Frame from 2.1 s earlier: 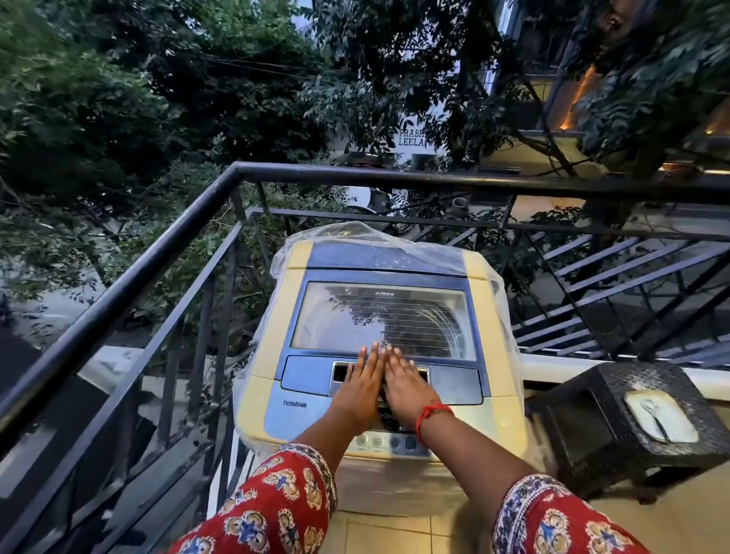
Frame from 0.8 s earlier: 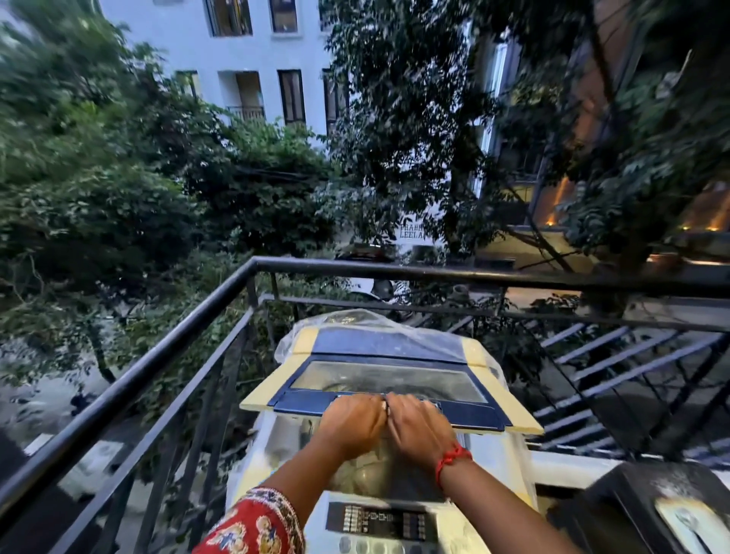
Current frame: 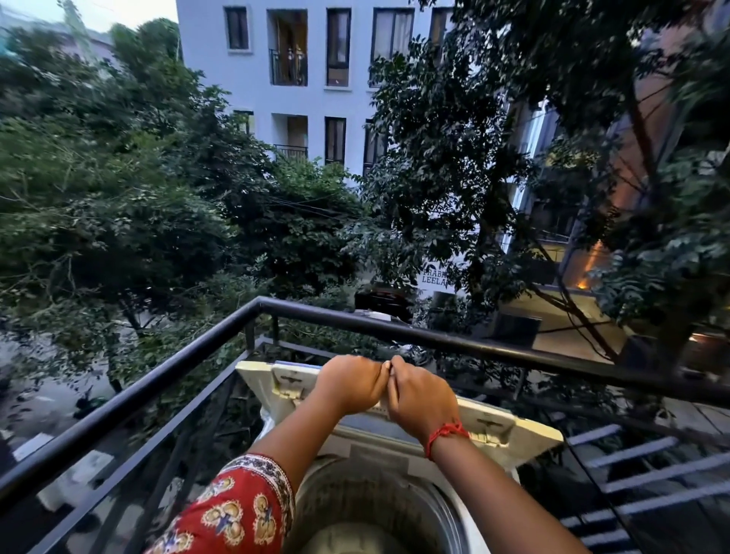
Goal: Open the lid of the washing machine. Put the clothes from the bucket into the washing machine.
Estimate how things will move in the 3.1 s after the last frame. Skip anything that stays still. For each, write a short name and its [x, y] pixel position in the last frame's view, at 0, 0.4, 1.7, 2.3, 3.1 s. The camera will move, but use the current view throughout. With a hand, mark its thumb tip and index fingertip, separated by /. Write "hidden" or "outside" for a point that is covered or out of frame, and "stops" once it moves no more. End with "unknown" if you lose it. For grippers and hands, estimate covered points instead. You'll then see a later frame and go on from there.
washing machine lid: [394, 418] [396, 402] [384, 370] [381, 378] [358, 376]
left hand: [388, 361]/[372, 379] [388, 332]/[369, 352] [399, 299]/[377, 320] [393, 302]/[400, 296] [509, 386]/[525, 358]
right hand: [388, 374]/[391, 375] [395, 338]/[398, 340] [405, 306]/[410, 315] [405, 313]/[408, 309] [505, 398]/[514, 361]

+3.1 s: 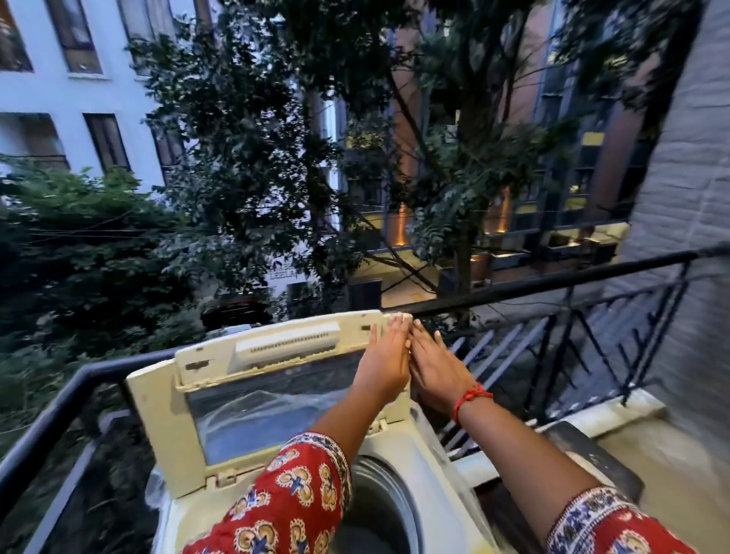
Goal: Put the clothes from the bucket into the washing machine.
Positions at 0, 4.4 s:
left hand: [404, 343]/[407, 316] outside
right hand: [405, 354]/[401, 321] outside

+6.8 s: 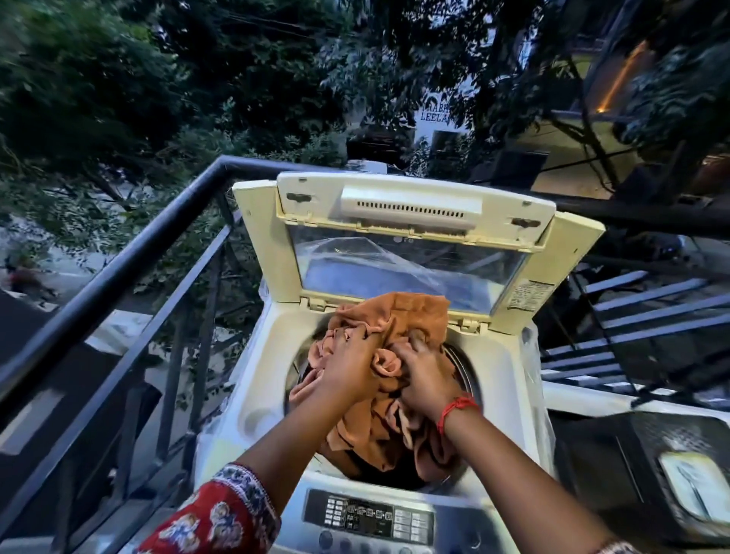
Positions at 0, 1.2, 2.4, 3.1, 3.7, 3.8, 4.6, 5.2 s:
orange-brown cloth: [382, 383] [389, 451] stops
left hand: [386, 384]/[381, 336] [520, 484]/[548, 442] outside outside outside outside outside outside
right hand: [409, 388]/[389, 346] [510, 477]/[535, 439] outside outside outside outside outside outside

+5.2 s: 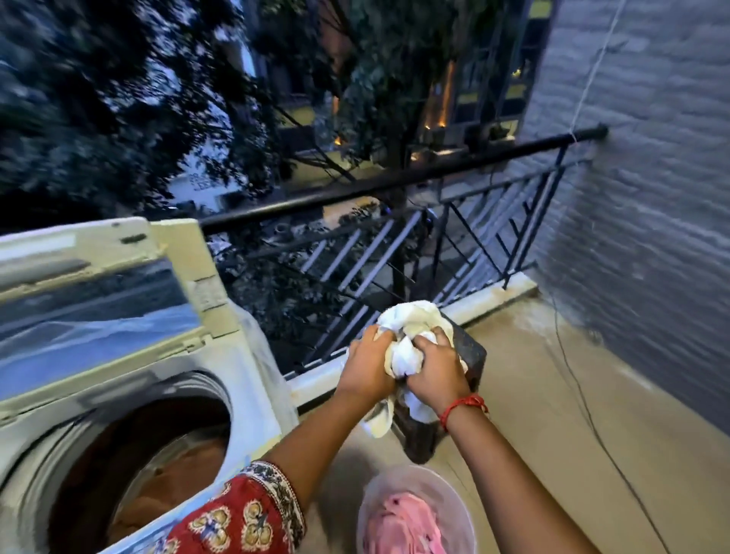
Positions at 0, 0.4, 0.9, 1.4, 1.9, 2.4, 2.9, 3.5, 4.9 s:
bundle of white clothes: [408, 354] [241, 345] [124, 401] [119, 447] [167, 491] stops
left hand: [404, 370]/[396, 340] [225, 370]/[210, 342] [77, 421]/[69, 398] [79, 452]/[70, 427] [93, 481]/[92, 442] [125, 449]/[131, 412] [270, 429]/[276, 393] [415, 473]/[419, 445] outside/[411, 505]
right hand: [405, 373]/[405, 340] [221, 372]/[219, 338] [84, 428]/[81, 395] [85, 461]/[83, 430] [127, 463]/[132, 435] [152, 438]/[159, 412] [308, 439]/[321, 412] [437, 489]/[447, 457] [398, 551]/[426, 511]

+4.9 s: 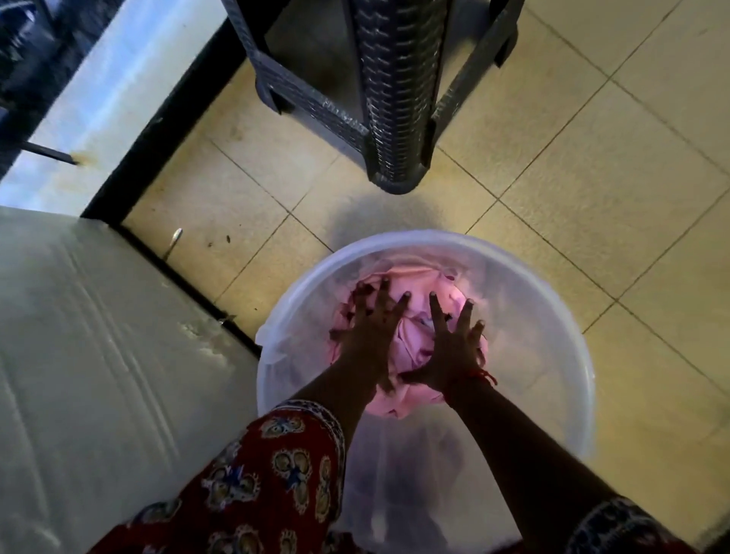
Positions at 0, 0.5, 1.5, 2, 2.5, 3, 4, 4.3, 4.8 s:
pink cloth: [408, 337] [404, 329] [430, 470] hidden hidden hidden outside stops
left hand: [403, 387]/[405, 293] [399, 338]/[397, 296] outside/[440, 478] unknown
right hand: [395, 378]/[439, 293] [392, 353]/[419, 301] outside/[508, 538] unknown

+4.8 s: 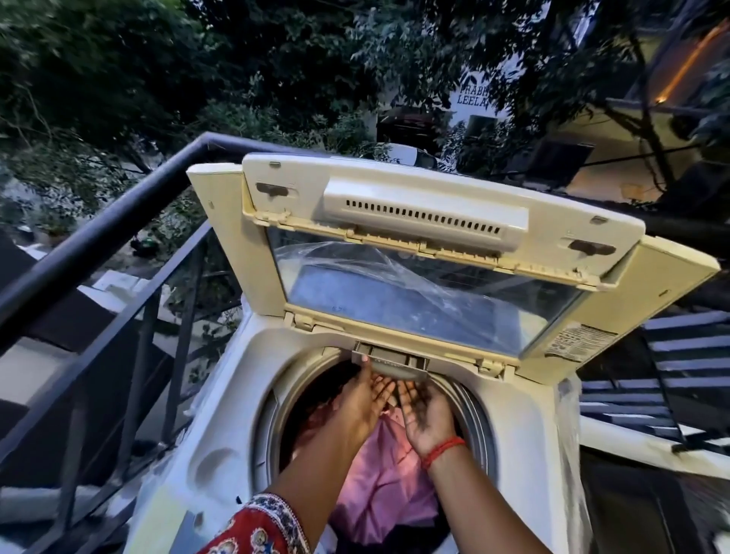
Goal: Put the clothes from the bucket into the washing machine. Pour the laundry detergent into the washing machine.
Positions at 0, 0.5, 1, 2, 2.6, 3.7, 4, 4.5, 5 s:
square plate of detergent powder: outside outside outside outside outside [555, 470] [421, 450] [361, 423] [345, 408]
metal spoon: outside outside outside outside outside [558, 483] [425, 464] [414, 392] [382, 398]
left hand: [369, 358]/[384, 364] [363, 376]/[379, 389] [463, 415]/[460, 431] outside [724, 539]/[711, 530] [510, 444]/[514, 483] [367, 432]/[373, 472] [303, 408]/[305, 452] [280, 403]/[302, 424]
right hand: [421, 380]/[415, 379] [418, 404]/[405, 404] [531, 477]/[534, 471] outside outside [581, 549]/outside [435, 509]/[449, 455] [432, 441]/[420, 432] [399, 446]/[389, 426]

